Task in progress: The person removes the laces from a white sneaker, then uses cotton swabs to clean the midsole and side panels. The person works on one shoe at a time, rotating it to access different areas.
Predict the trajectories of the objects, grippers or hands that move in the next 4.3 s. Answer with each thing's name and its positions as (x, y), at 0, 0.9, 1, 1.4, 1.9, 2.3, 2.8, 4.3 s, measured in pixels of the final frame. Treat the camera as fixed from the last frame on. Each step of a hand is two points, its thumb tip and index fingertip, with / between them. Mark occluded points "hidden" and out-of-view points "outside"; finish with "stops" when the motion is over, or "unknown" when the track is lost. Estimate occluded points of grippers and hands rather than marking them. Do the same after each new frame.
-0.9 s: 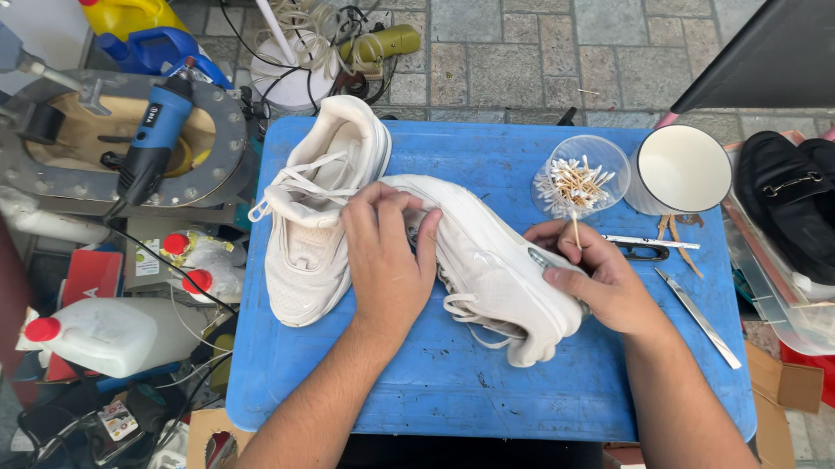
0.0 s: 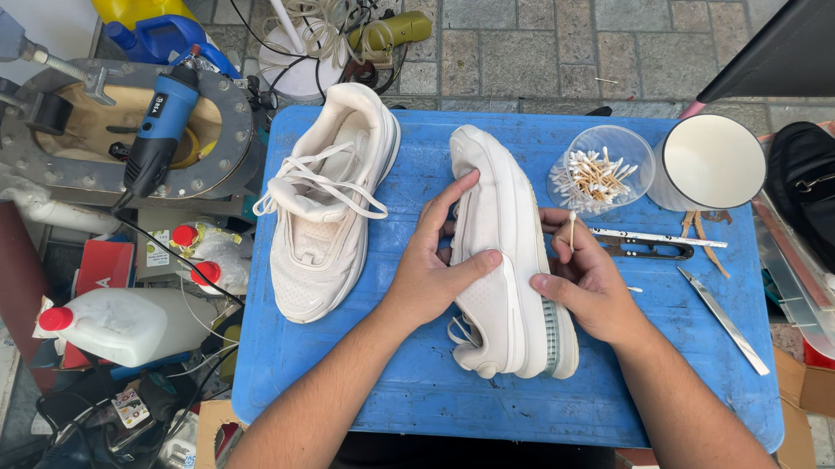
white sneaker: (506, 253) (509, 247) (508, 247) (507, 247) (508, 247) (523, 249) (524, 247) (513, 248)
wooden cotton swab: (571, 232) (585, 229) (587, 231) (585, 233) (580, 235) (592, 228) (593, 225) (576, 226)
left hand: (500, 261)/(473, 177) (501, 284)/(465, 179) (502, 287)/(466, 177) (499, 290)/(470, 178) (501, 290)/(468, 180) (509, 309)/(469, 183) (519, 305)/(471, 182) (519, 295)/(458, 185)
right hand: (535, 283)/(538, 239) (534, 281)/(569, 255) (534, 283)/(571, 256) (533, 286)/(572, 257) (531, 287)/(561, 255) (550, 283)/(573, 252) (554, 284)/(573, 252) (531, 288)/(558, 254)

